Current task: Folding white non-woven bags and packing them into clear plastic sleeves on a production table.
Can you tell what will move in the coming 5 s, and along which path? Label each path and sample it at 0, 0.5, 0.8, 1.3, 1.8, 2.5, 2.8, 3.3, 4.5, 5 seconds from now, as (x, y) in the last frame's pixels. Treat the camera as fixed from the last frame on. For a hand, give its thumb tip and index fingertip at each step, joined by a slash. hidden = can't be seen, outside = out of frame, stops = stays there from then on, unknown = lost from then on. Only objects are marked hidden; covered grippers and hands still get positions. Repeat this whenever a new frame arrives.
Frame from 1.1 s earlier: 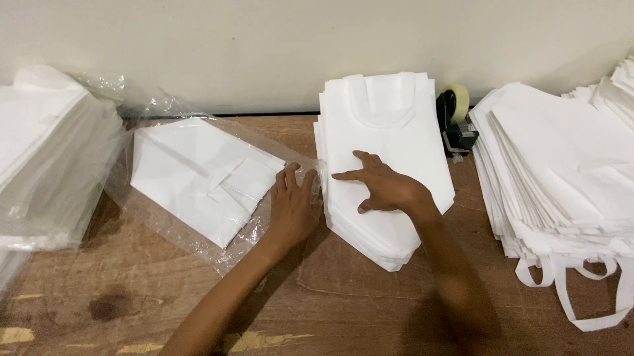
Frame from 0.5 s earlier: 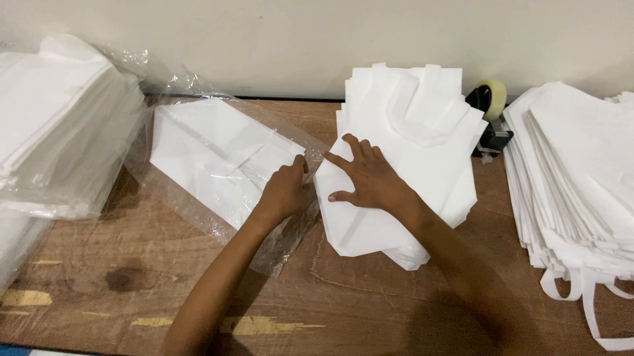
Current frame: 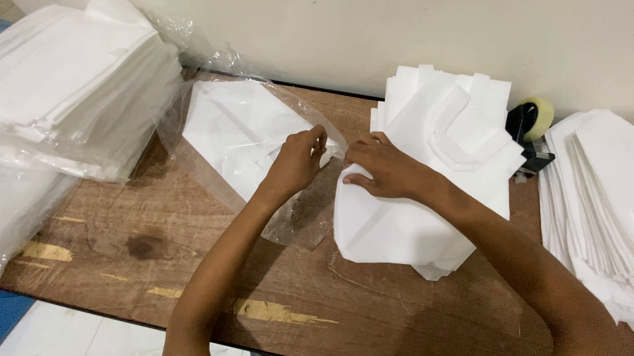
bunch of white non-woven bags: (424, 183) (396, 225) (366, 237) (339, 224) (323, 213) (302, 193) (289, 181) (265, 157) (243, 144) (240, 142)
left hand: (321, 149)/(323, 149) (308, 147)/(322, 153) (313, 170)/(328, 149) (309, 172)/(330, 154) (314, 180)/(335, 163) (311, 176)/(328, 161) (311, 181)/(331, 161) (314, 179)/(333, 164) stops
right hand: (344, 179)/(348, 170) (348, 159)/(347, 157) (341, 154)/(343, 160) (329, 159)/(336, 159) (292, 213)/(298, 190) (296, 196)/(306, 200) (300, 200)/(308, 203) (298, 199)/(305, 196) (248, 173)/(247, 147) (244, 167)/(246, 141)

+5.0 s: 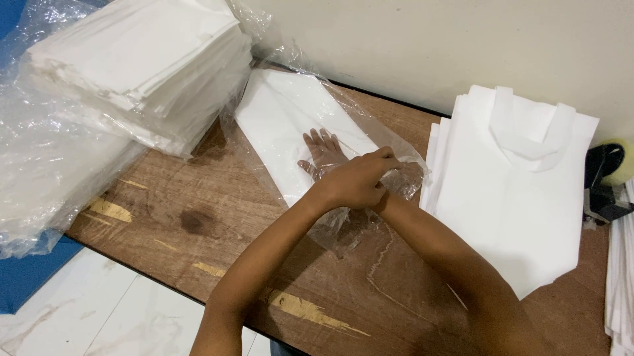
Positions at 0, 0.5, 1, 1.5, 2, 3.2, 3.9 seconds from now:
clear plastic sleeve: (319, 153) (322, 152) (328, 151) (326, 150) (315, 148) (311, 143) (314, 140)
bunch of white non-woven bags: (516, 193) (516, 193) (516, 193) (517, 199) (491, 205) (409, 256) (368, 234)
left hand: (379, 188)/(398, 177) (383, 180)/(398, 166) (388, 185)/(402, 180) (385, 186)/(402, 170) (379, 166)/(396, 139) (373, 164)/(400, 144) (370, 165)/(397, 146)
right hand: (296, 161)/(302, 136) (361, 214)/(369, 221) (482, 227)/(450, 210) (446, 231)/(428, 205) (405, 169)/(410, 168) (383, 160)/(389, 171) (346, 179)/(353, 157)

